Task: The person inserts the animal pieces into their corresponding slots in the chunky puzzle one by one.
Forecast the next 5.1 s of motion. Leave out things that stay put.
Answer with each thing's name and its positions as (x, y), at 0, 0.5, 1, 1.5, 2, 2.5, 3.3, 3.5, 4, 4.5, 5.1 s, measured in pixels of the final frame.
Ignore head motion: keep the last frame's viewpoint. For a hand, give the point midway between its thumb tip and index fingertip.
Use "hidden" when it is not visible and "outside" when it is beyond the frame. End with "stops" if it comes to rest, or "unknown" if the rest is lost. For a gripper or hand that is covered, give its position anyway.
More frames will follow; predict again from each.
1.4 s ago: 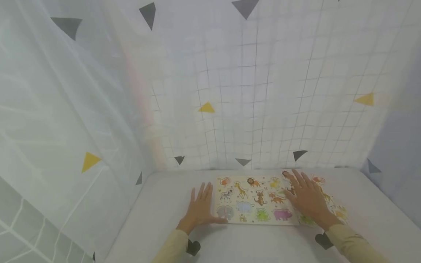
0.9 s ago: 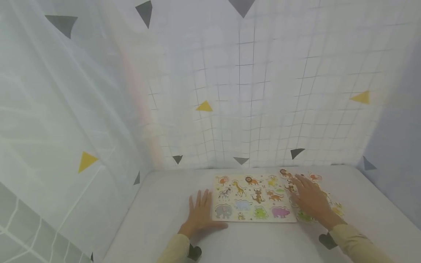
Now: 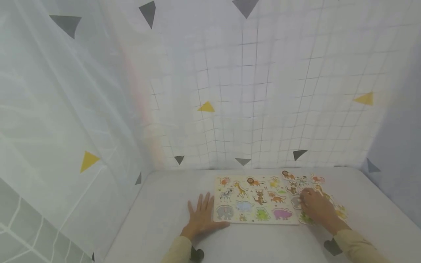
gray elephant puzzle piece: (298, 202) (298, 202) (297, 203) (297, 201) (293, 197) (282, 198) (270, 199) (268, 199) (259, 200) (249, 201) (237, 205)
right hand: (305, 200) (305, 202) (304, 201) (305, 200) (300, 197) (289, 199) (275, 200) (274, 200) (266, 200) (255, 200) (243, 204)

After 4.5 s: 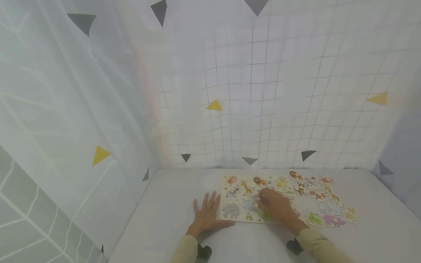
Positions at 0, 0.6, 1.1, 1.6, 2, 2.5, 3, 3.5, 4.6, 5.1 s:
gray elephant puzzle piece: (256, 200) (243, 205) (234, 208) (229, 210) (227, 211) (226, 210) (227, 210) (227, 210) (231, 211) (231, 211)
right hand: (262, 200) (249, 203) (241, 205) (236, 207) (234, 208) (233, 208) (234, 208) (235, 207) (249, 205) (260, 202)

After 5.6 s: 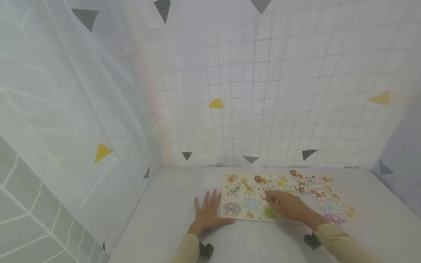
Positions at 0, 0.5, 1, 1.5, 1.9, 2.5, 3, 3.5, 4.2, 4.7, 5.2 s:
green frog puzzle piece: (315, 217) (315, 217) (315, 217) (315, 217) (313, 217) (312, 213) (307, 212) (298, 211) (285, 210) (279, 209) (273, 210)
right hand: (274, 203) (287, 207) (305, 211) (317, 216) (319, 216) (318, 213) (313, 212) (303, 211) (291, 210) (286, 208) (281, 208)

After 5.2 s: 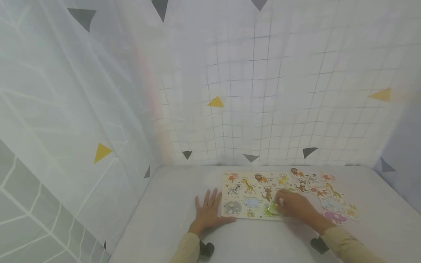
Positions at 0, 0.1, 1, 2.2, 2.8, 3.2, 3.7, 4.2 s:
right hand: (281, 206) (280, 206) (275, 209) (274, 210) (274, 205) (281, 202) (291, 202) (302, 201)

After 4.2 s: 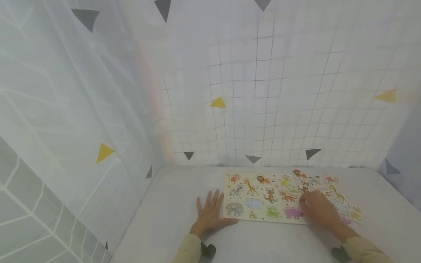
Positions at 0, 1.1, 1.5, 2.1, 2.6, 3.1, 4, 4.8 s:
light blue animal puzzle piece: (339, 209) (339, 209) (339, 209) (331, 207) (329, 206) (324, 205) (313, 201) (301, 199)
right hand: (305, 203) (333, 207) (338, 213) (343, 210) (341, 209) (335, 208) (322, 202) (307, 199)

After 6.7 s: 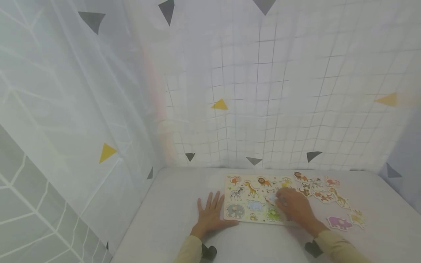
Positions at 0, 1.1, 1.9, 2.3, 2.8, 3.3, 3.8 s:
light blue animal puzzle piece: (274, 200) (261, 202) (254, 204) stops
right hand: (281, 198) (268, 201) (260, 204) stops

